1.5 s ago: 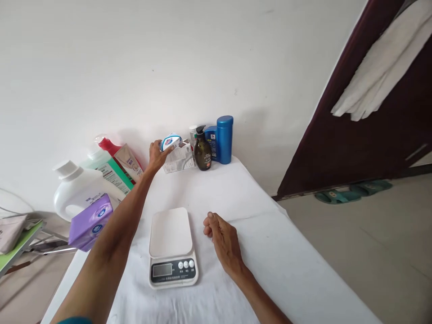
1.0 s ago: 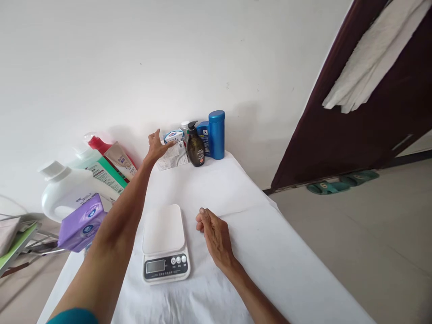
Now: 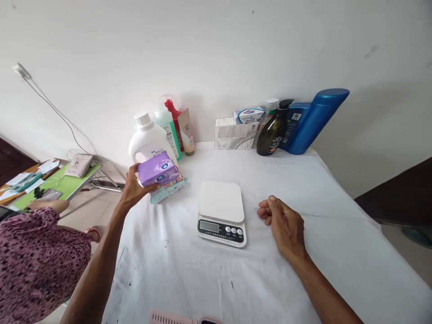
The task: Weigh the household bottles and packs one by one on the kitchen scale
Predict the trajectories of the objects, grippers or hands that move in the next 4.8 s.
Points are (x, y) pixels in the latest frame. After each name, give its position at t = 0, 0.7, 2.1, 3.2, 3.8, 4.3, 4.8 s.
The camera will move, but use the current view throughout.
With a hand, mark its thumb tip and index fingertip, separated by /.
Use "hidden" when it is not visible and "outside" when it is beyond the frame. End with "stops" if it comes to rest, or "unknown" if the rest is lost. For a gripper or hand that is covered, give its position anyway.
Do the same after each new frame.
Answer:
purple tissue pack: (157, 169) (223, 190) (225, 194) (213, 159) (220, 112) (222, 112) (225, 114)
left hand: (161, 185)/(143, 164) (221, 210)/(204, 176) (188, 184)/(190, 186) (215, 171)/(203, 147) (218, 124)/(213, 108) (218, 122)/(213, 101) (226, 173)/(222, 148)
right hand: (271, 193)/(260, 208) (282, 193)/(264, 209) (273, 193)/(261, 208) (285, 192)/(266, 209) (284, 192)/(267, 210) (281, 193)/(266, 210) (274, 193)/(261, 208)

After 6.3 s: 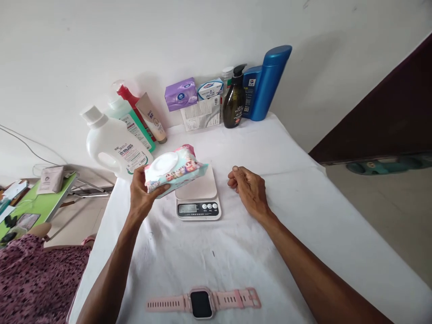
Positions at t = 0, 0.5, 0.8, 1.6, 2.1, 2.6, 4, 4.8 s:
pink and teal wet wipes pack: (174, 170) (189, 173) (189, 174) (189, 174) (189, 174) (188, 171) (205, 128) (205, 128)
left hand: (169, 185)/(150, 167) (184, 191)/(167, 164) (145, 175)/(156, 170) (149, 176)/(162, 177) (159, 184)/(156, 166) (182, 188)/(176, 162) (181, 143)/(162, 124) (109, 153)/(108, 165)
right hand: (235, 164)/(230, 181) (234, 164)/(230, 181) (234, 164)/(230, 181) (232, 166)/(229, 181) (231, 166)/(229, 182) (234, 164)/(231, 181) (231, 167)/(230, 182) (227, 168)/(229, 182)

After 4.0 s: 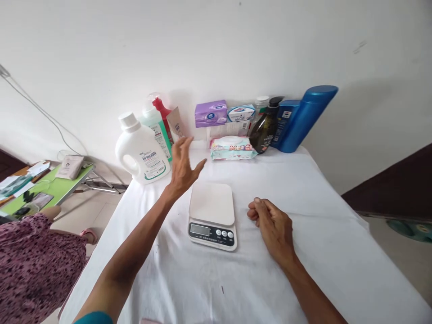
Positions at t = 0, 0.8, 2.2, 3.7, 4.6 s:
white detergent bottle: (140, 152) (142, 157) (207, 166) (212, 158) (212, 151)
left hand: (206, 161)/(192, 139) (135, 156)/(131, 166) (188, 169)/(173, 184) (162, 181)/(171, 196) (221, 143)/(191, 160)
right hand: (257, 197)/(251, 212) (252, 197)/(250, 212) (267, 197)/(252, 210) (261, 198)/(249, 212) (281, 196)/(258, 210)

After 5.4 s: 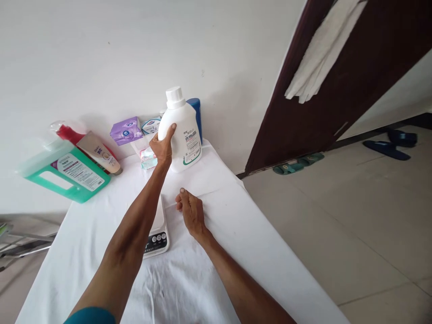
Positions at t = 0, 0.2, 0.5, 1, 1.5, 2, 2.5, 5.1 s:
clear bottle of green liquid: (67, 171) (67, 171) (67, 171) (67, 171) (58, 196) (30, 220) (100, 189) hidden
left hand: (175, 122)/(172, 133) (174, 126)/(171, 135) (159, 139)/(153, 142) (45, 170)/(46, 178) (45, 196)/(35, 216) outside (76, 197)/(70, 222) unknown
right hand: (184, 186)/(178, 204) (181, 188)/(177, 204) (177, 189)/(176, 205) (174, 190)/(175, 205) (173, 189)/(175, 205) (172, 190)/(174, 205) (175, 188)/(175, 205) (177, 189)/(174, 204)

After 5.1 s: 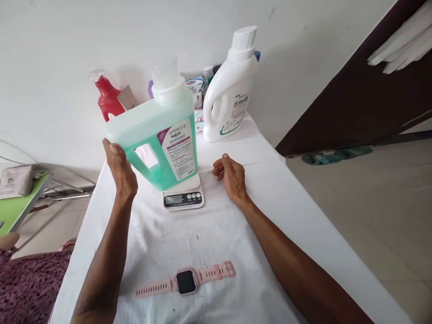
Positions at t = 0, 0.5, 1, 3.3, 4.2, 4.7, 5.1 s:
clear bottle of green liquid: hidden (163, 138) (163, 133) (241, 117) stops
beige conditioner tube: (128, 98) (128, 98) (128, 98) (125, 124) (167, 142) stops
right hand: (226, 151)/(214, 168) (216, 190)/(211, 208) (214, 193)/(211, 211) (213, 191)/(212, 210) (212, 191)/(211, 210) (213, 187)/(210, 205) (213, 173)/(209, 189)

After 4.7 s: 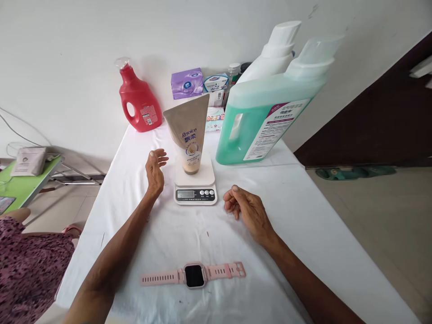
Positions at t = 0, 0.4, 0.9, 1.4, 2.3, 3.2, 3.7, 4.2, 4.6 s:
beige conditioner tube: (189, 134) (189, 134) (189, 134) (189, 134) (190, 136) (215, 108) stops
red detergent bottle: (139, 102) (139, 102) (139, 102) (139, 102) (139, 102) (139, 102) (139, 102) (139, 102) (130, 110)
left hand: (150, 150)/(164, 152) (155, 154)/(167, 159) (159, 153)/(169, 159) (160, 153)/(170, 159) (200, 161)/(193, 154) (220, 128)/(213, 124) (161, 102)/(147, 95) (134, 102)/(127, 111) (133, 107)/(130, 120)
right hand: (233, 183)/(225, 202) (232, 170)/(225, 186) (233, 168)/(227, 186) stops

